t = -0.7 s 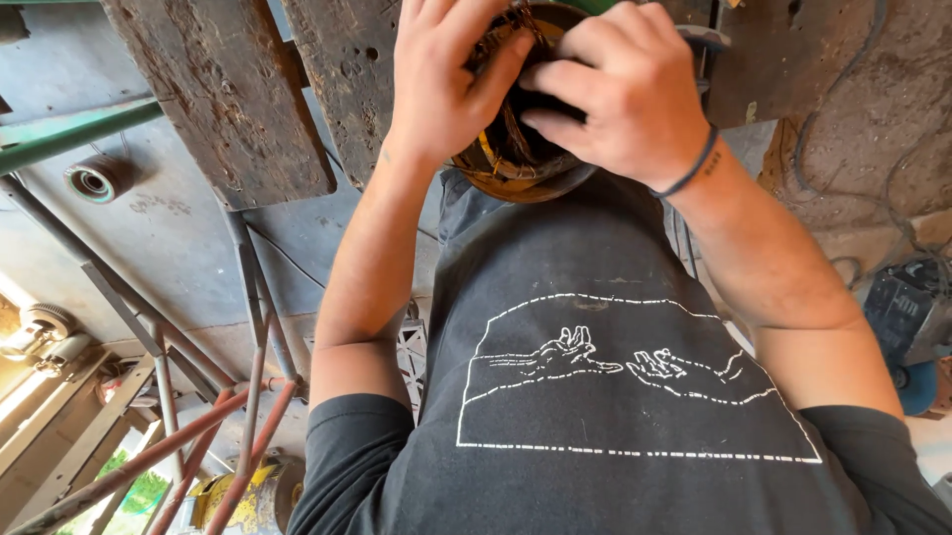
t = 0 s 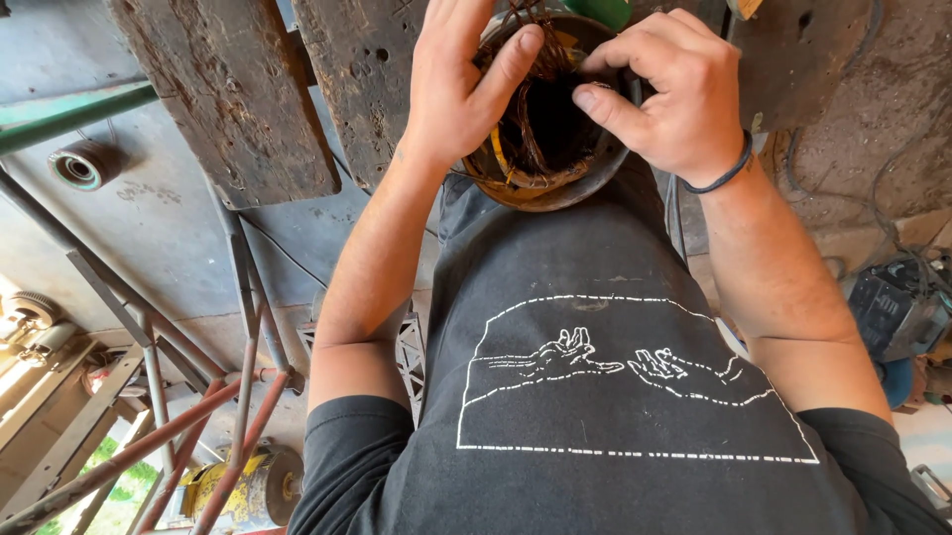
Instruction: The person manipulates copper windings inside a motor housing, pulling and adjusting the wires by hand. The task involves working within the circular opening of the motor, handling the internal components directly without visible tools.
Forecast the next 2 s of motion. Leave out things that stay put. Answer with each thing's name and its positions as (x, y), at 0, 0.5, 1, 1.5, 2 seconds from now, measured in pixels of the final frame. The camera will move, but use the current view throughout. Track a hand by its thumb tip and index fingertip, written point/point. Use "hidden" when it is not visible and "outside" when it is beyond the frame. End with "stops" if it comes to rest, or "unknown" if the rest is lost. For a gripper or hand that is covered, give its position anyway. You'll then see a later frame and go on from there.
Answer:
bundle of copper winding wires: (538, 52) (532, 44) (533, 42) (542, 30) (537, 54)
left hand: (527, 30)/outside (511, 20)/outside (500, 18)/(504, 0) (500, 37)/(500, 21) (451, 97)/(447, 60)
right hand: (574, 85)/(592, 70) (558, 55)/(567, 40) (566, 58)/(576, 31) (548, 63)/outside (538, 80)/(517, 20)

